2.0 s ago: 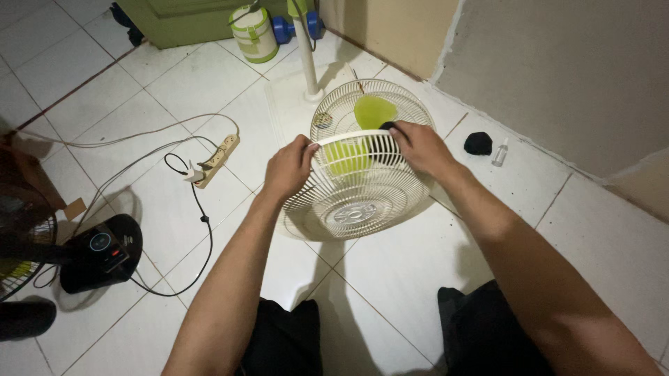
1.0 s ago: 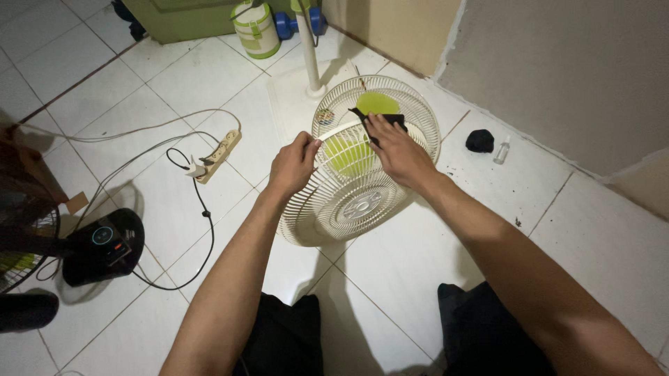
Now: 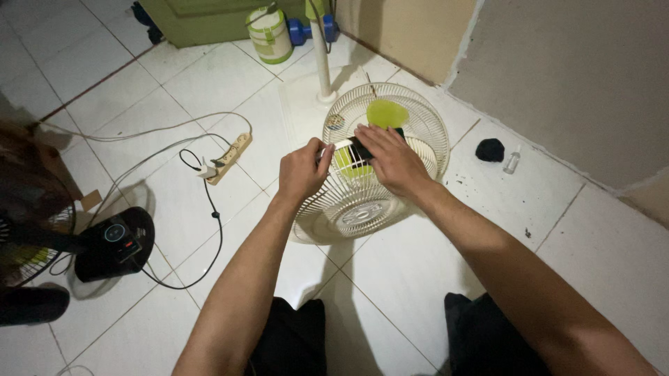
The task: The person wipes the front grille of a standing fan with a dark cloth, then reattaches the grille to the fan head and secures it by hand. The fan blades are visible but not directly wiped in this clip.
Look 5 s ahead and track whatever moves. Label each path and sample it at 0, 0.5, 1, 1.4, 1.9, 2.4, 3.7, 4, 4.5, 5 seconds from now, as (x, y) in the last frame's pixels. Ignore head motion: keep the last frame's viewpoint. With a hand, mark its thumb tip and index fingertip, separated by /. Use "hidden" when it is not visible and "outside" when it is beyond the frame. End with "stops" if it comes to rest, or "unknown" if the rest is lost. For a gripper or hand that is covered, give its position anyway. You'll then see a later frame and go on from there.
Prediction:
white round fan grille: (361, 190) (354, 196) (342, 198) (357, 197) (371, 196) (370, 205) (361, 187) (358, 133) (379, 134) (383, 139)
black wiping cloth: (368, 144) (388, 140) (380, 160) (380, 178) (408, 172) (405, 187) (447, 111) (448, 110) (370, 121) (403, 109)
left hand: (333, 147)/(324, 152) (315, 157)/(305, 164) (293, 161)/(282, 179) (324, 163)/(307, 177) (328, 169)/(315, 190) (352, 173)/(336, 186) (296, 137)/(297, 169) (254, 128)/(283, 142) (277, 133)/(309, 152) (305, 139)/(324, 172)
right hand: (373, 160)/(358, 131) (387, 140)/(385, 144) (379, 141)/(386, 157) (363, 140)/(375, 160) (390, 128)/(401, 145) (366, 144)/(378, 163) (471, 76)/(453, 85) (472, 95)/(459, 96) (358, 161)/(352, 125) (375, 132)/(392, 93)

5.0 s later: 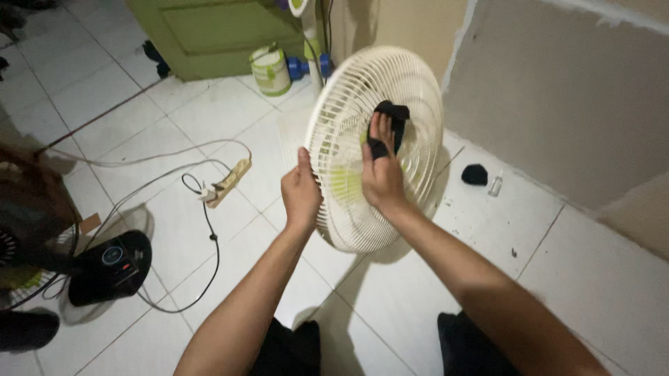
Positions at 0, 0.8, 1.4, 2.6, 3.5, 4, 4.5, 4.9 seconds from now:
white round fan grille: (374, 150) (368, 164) (343, 156) (371, 155) (378, 195) (380, 197) (375, 179) (381, 159)
black wiping cloth: (390, 123) (400, 102) (449, 141) (490, 111) (455, 122) (453, 121) (457, 94) (390, 103)
left hand: (304, 151)/(322, 181) (312, 152)/(320, 180) (268, 141)/(276, 175) (254, 147)/(271, 154) (290, 149)/(302, 169) (295, 159)/(309, 171) (295, 140)/(312, 164) (289, 135)/(307, 164)
right hand: (366, 144)/(380, 110) (399, 118)/(401, 94) (476, 121)/(463, 128) (490, 101)/(467, 118) (461, 103)/(455, 127) (463, 100)/(457, 125) (462, 89)/(456, 113) (376, 137)/(372, 111)

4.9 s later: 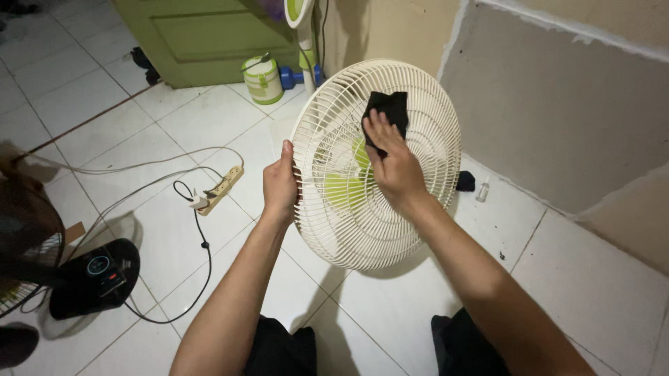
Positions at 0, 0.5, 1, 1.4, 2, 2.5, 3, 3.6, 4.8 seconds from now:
white round fan grille: (376, 167) (374, 167) (374, 167) (375, 168) (380, 177) (377, 181) (353, 145) (358, 144) (375, 160)
black wiping cloth: (386, 113) (390, 116) (391, 111) (397, 112) (368, 126) (391, 103) (392, 109) (407, 123) (408, 119)
left hand: (286, 142)/(303, 171) (282, 144)/(304, 168) (277, 142)/(301, 162) (285, 146)/(306, 173) (299, 151)/(316, 177) (309, 154)/(321, 182) (263, 143)/(287, 161) (267, 144)/(297, 159) (325, 159)/(341, 184)
right hand: (373, 145)/(368, 120) (376, 147)/(379, 119) (380, 145)/(377, 123) (380, 142)/(379, 118) (351, 169)/(351, 134) (374, 146)/(374, 111) (391, 136)/(397, 122) (380, 139)/(389, 109) (391, 132)/(399, 102)

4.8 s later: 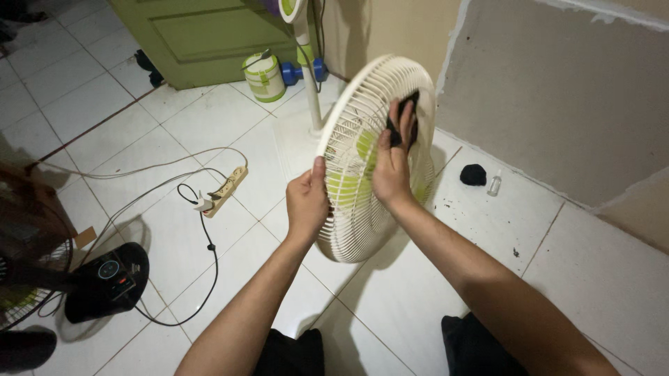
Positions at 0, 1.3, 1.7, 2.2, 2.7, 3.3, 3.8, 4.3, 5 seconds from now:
white round fan grille: (371, 160) (322, 145) (387, 174) (381, 114) (366, 79) (355, 77) (361, 55) (358, 35) (368, 40)
black wiping cloth: (403, 117) (442, 150) (449, 160) (457, 136) (445, 89) (432, 81) (440, 60) (434, 55) (438, 34)
left hand: (319, 160)/(337, 185) (237, 156)/(258, 181) (346, 204)/(330, 211) (332, 179)/(316, 170) (239, 70)/(266, 84) (240, 73)/(267, 79) (244, 53)/(274, 63) (242, 43)/(269, 47) (273, 65)/(291, 66)
right hand: (386, 130)/(394, 99) (461, 126)/(449, 140) (487, 116)/(448, 128) (476, 114)/(455, 115) (474, 82)/(478, 90) (458, 82)/(464, 87) (463, 60)/(460, 65) (458, 49)/(448, 51) (447, 30)/(437, 48)

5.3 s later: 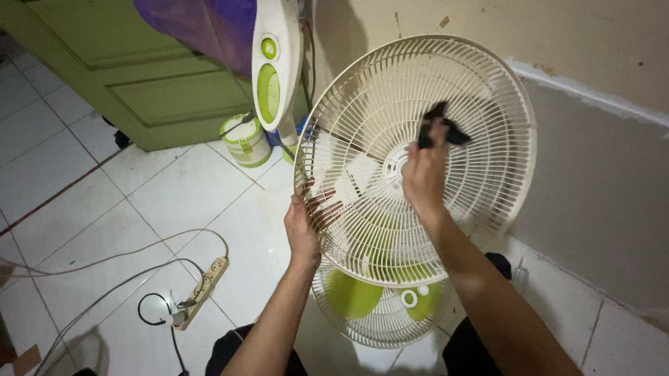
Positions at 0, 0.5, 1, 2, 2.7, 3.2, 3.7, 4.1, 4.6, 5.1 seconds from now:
white round fan grille: (412, 162) (411, 162) (418, 172) (397, 176) (417, 193) (422, 176) (416, 176) (397, 159) (410, 164) (412, 174)
black wiping cloth: (441, 125) (440, 122) (378, 141) (398, 151) (450, 123) (421, 116) (390, 138) (358, 173) (387, 153) (429, 162)
left hand: (291, 195)/(310, 183) (297, 188)/(316, 177) (303, 191)/(321, 182) (302, 188)/(320, 187) (317, 196)/(330, 193) (320, 181)/(335, 178) (314, 183)/(328, 175) (288, 187)/(309, 179) (301, 188)/(317, 180) (308, 200)/(324, 193)
right hand: (413, 142)/(425, 123) (417, 141)/(428, 115) (366, 169)/(368, 139) (428, 138)/(409, 133) (439, 144)/(444, 136) (402, 142)/(410, 121) (377, 163)/(382, 141) (355, 199)/(350, 178) (386, 167)/(385, 165) (443, 163)/(424, 168)

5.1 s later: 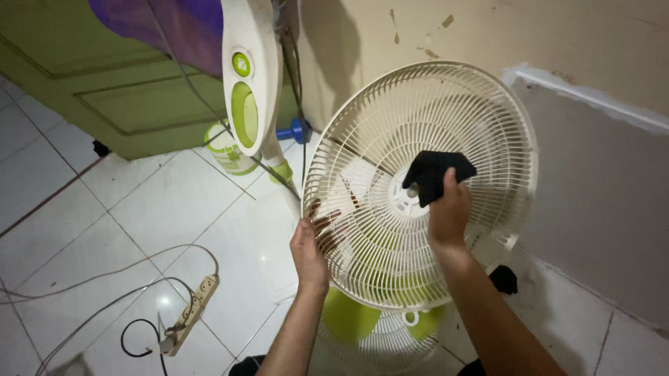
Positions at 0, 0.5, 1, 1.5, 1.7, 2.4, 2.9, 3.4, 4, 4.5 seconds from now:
white round fan grille: (416, 188) (418, 193) (415, 190) (384, 176) (346, 159) (336, 166) (341, 168) (357, 170) (379, 201) (384, 223)
black wiping cloth: (435, 173) (458, 165) (432, 163) (354, 214) (358, 225) (435, 205) (481, 189) (482, 203) (489, 216) (468, 222)
left hand: (303, 220)/(321, 209) (295, 230)/(312, 215) (281, 240)/(304, 216) (257, 229)/(280, 209) (220, 237)/(247, 211) (219, 240)/(243, 212) (220, 238)/(244, 210) (247, 228)/(266, 204) (297, 210)/(302, 205) (330, 207)/(323, 205)
right hand: (450, 174)/(429, 179) (478, 160)/(462, 160) (413, 191)/(422, 165) (356, 254)/(341, 226) (364, 259)/(355, 240) (436, 193)/(432, 188) (492, 174)/(483, 180) (489, 192)/(486, 195) (496, 206)/(495, 214) (474, 215)/(469, 214)

